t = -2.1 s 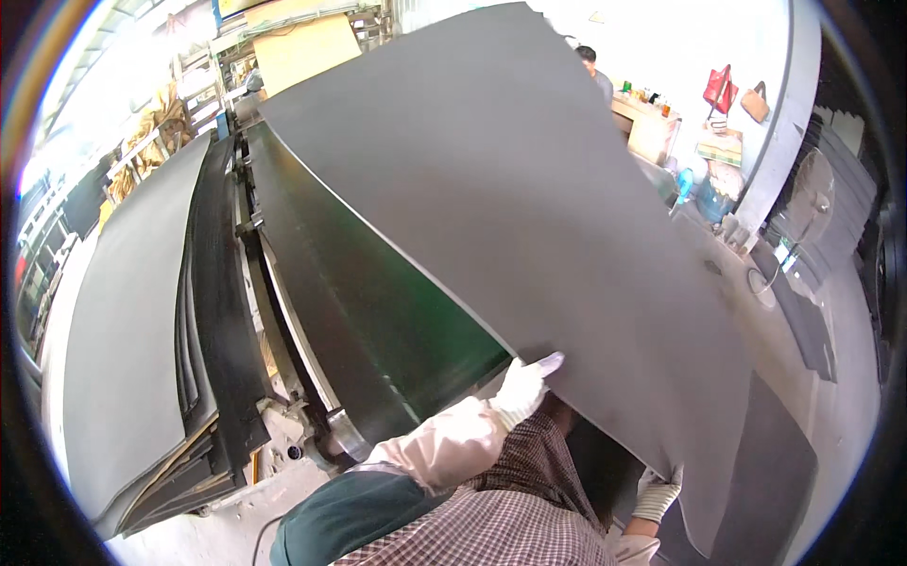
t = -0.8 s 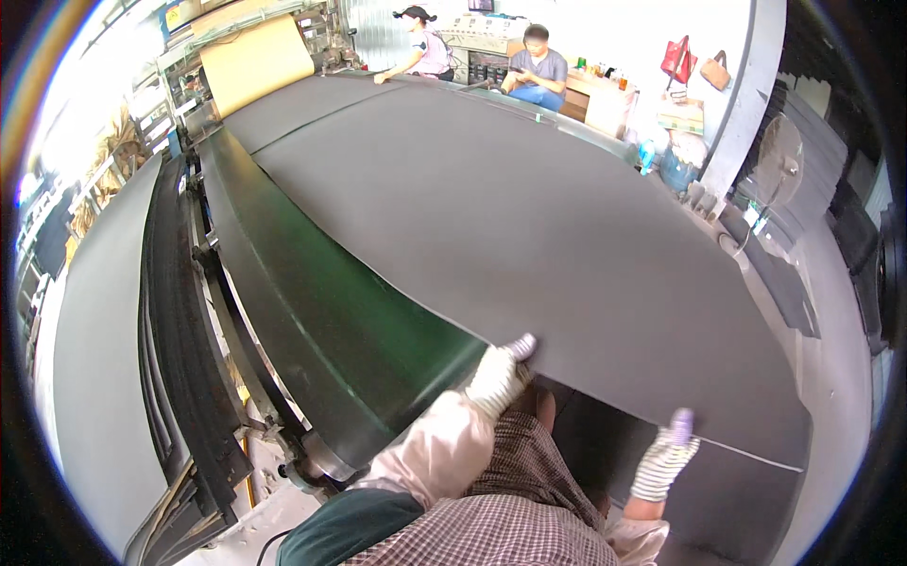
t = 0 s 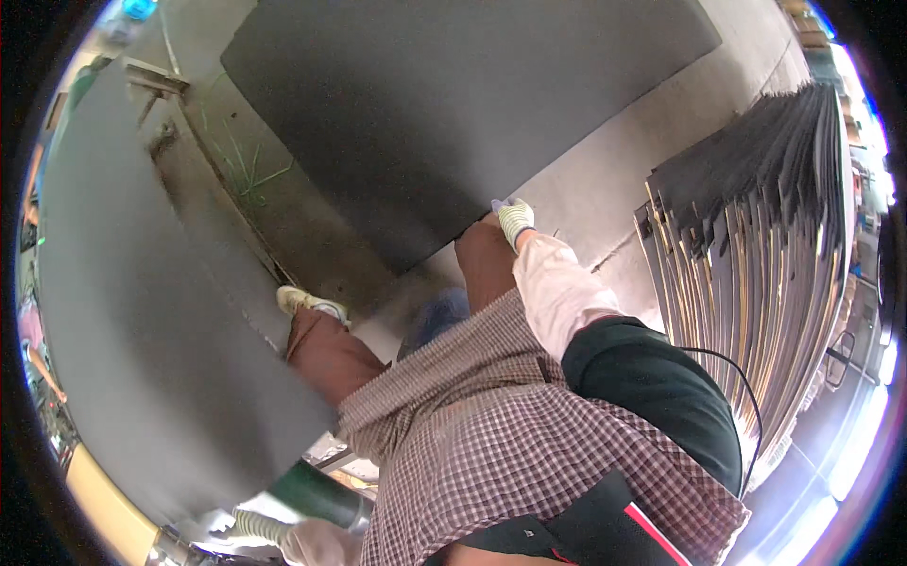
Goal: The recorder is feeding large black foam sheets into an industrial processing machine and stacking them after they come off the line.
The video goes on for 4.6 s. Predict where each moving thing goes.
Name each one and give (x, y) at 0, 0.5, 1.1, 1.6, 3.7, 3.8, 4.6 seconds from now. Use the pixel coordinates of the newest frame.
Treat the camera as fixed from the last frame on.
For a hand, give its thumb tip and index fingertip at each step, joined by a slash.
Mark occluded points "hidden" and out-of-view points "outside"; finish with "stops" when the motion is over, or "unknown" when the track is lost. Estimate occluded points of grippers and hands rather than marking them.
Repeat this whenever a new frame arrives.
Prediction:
large black foam sheet: (142, 333) (103, 416) (103, 416) hidden hidden hidden hidden
large black foam sheet: (453, 92) (415, 97) (108, 474) hidden (168, 307) (167, 288) hidden
large black foam sheet: hidden hidden (323, 451) (323, 451) (444, 95) (464, 91) (459, 82)
left hand: (205, 508)/(213, 501) (306, 292)/(286, 281) (69, 393)/(56, 372) (295, 519)/(257, 506) (223, 483)/(228, 478) (214, 482)/(217, 479) (361, 292)/(343, 277)
right hand: (492, 202)/(503, 204) (476, 184)/(481, 194) (633, 116)/(610, 104) (396, 304)/(378, 259) (493, 209)/(500, 211) (503, 199)/(511, 202) (486, 182)/(494, 196)

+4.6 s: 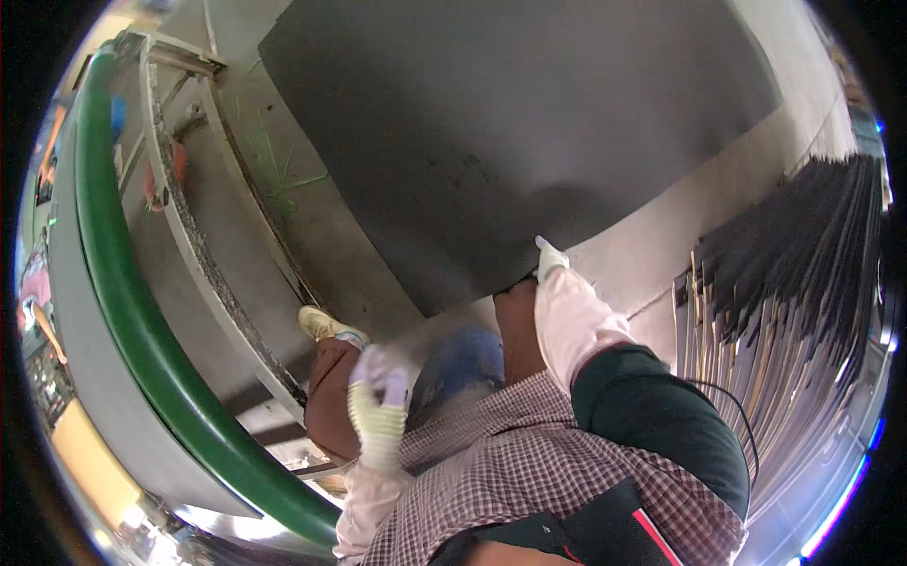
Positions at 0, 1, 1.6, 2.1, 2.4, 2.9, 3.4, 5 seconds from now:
large black foam sheet: (510, 127) (170, 558) (156, 488) (155, 511) (166, 502) (211, 365) (170, 332) hidden
left hand: (393, 378)/(373, 357) outside (259, 523)/(252, 509) (247, 553)/(238, 526) (257, 523)/(249, 505) (272, 504)/(281, 499) (201, 502)/(175, 512) (315, 556)/(305, 543)
right hand: (524, 242)/(530, 255) (505, 416)/(504, 386) (415, 450)/(426, 416) outside/(411, 543) outside/(441, 526) (459, 392)/(459, 356) (513, 249)/(530, 265) (458, 488)/(423, 435)

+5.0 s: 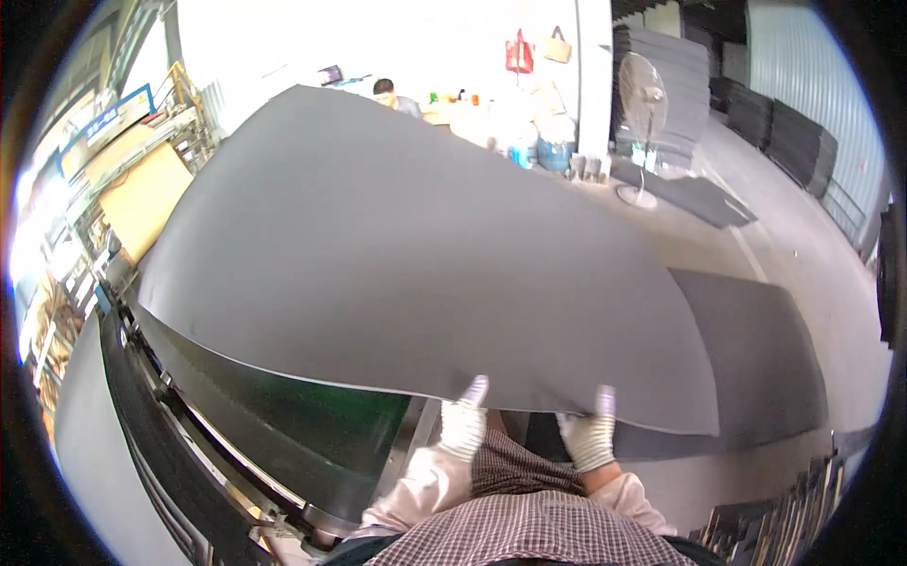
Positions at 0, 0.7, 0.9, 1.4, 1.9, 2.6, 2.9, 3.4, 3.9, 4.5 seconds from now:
large black foam sheet: (425, 262) (406, 265) (404, 267) (376, 268) (596, 294) (497, 257) (252, 232) stops
large black foam sheet: (758, 361) (758, 361) (758, 361) (758, 361) (758, 361) (633, 393) (638, 371) (604, 286) (446, 274) (435, 283)
left hand: (469, 381)/(472, 375) (402, 353)/(400, 350) (387, 346)/(391, 343) (424, 358)/(426, 353) (417, 369)/(423, 382) (510, 307)/(506, 277) (582, 415)/(570, 435) (559, 219)/(540, 209) (392, 390)/(397, 365) (402, 360)/(404, 356)
right hand: (606, 396)/(596, 385) (629, 362)/(634, 361) (642, 359)/(639, 352) (618, 366)/(629, 359) (569, 388)/(573, 381) (613, 456)/(614, 473) (628, 433)/(624, 442) (735, 420)/(725, 419) (602, 392)/(605, 387) (624, 354)/(632, 353)

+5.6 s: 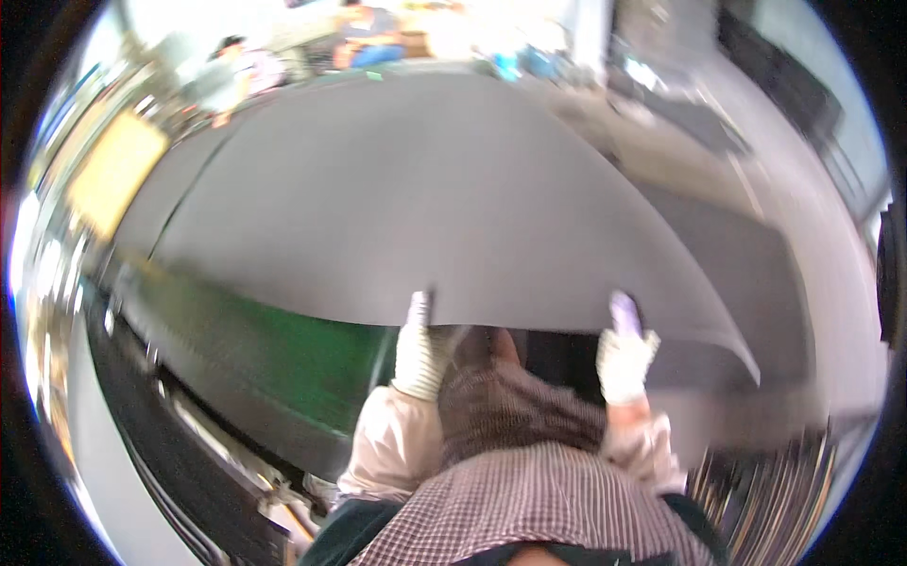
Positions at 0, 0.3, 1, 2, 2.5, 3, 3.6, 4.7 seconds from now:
large black foam sheet: (432, 212) (462, 235) (319, 175) (227, 174) (227, 174) hidden hidden hidden
large black foam sheet: (744, 290) (744, 290) (626, 314) (628, 273) (625, 183) (460, 178) (338, 219) (487, 217)
left hand: (401, 296)/(415, 293) (395, 308)/(401, 313) (357, 259)/(330, 245) (548, 363)/(555, 386) (569, 109)/(552, 98) (492, 330)/(471, 309) (369, 309)/(372, 303) (382, 297)/(389, 300)
right hand: (634, 325)/(614, 306) (589, 323)/(589, 316) (607, 378)/(608, 398) (611, 363)/(610, 372) (773, 364)/(763, 361) (562, 339)/(573, 320) (566, 273)/(582, 253) (509, 349)/(512, 328)

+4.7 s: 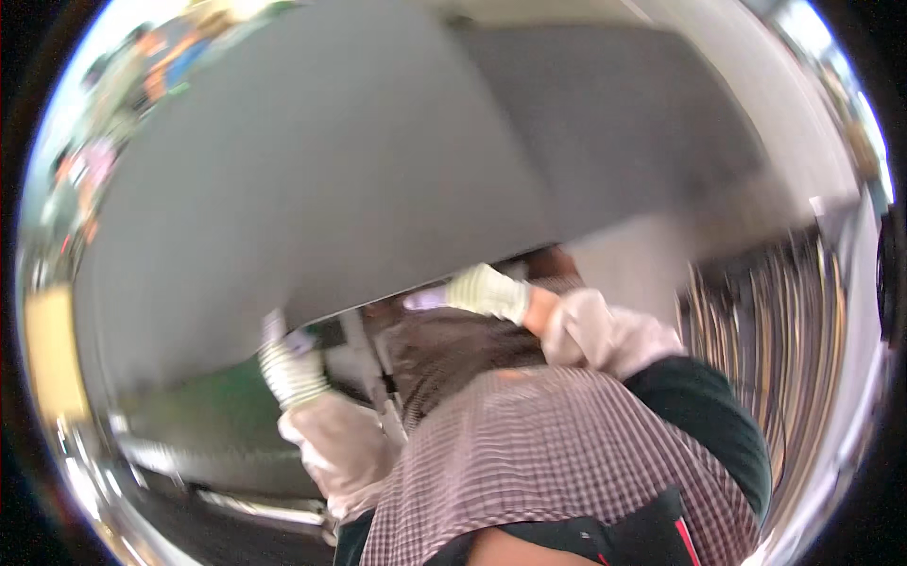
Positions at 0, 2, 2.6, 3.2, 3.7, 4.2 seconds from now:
large black foam sheet: (624, 120) (185, 248) (198, 257) (192, 268) (333, 182) (259, 203)
large black foam sheet: hidden (710, 146) (710, 146) (710, 146) (710, 146) (553, 174)
left hand: (270, 317)/(283, 309) (352, 326)/(335, 304) (256, 331)/(260, 317) (319, 308)/(313, 284) (298, 333)/(305, 324) (232, 361)/(216, 366)
right hand: (418, 299)/(411, 272) (446, 269)/(457, 225) (487, 187)/(501, 166) (496, 203)/(508, 172) (452, 291)/(442, 257) (567, 254)/(573, 266)

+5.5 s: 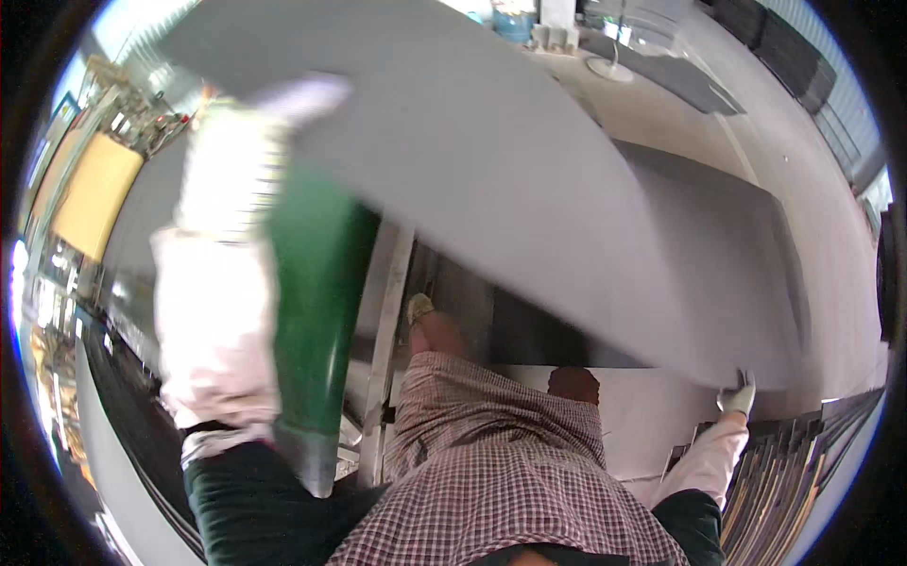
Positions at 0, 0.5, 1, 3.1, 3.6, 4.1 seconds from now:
large black foam sheet: (496, 177) (316, 191) (309, 208) (218, 195) stops
large black foam sheet: (709, 198) (709, 198) (709, 198) (660, 288) (650, 208) (630, 244)
left hand: (334, 91)/(337, 85) (408, 340)/(409, 319) (313, 314)/(315, 307) (480, 224)/(463, 207) (518, 264)/(517, 277) (518, 129)/(509, 97)
right hand: (752, 370)/(744, 362) (519, 332)/(521, 312) (561, 291)/(577, 281) (644, 369)/(638, 373) (636, 290)/(634, 296) (700, 350)/(691, 344)

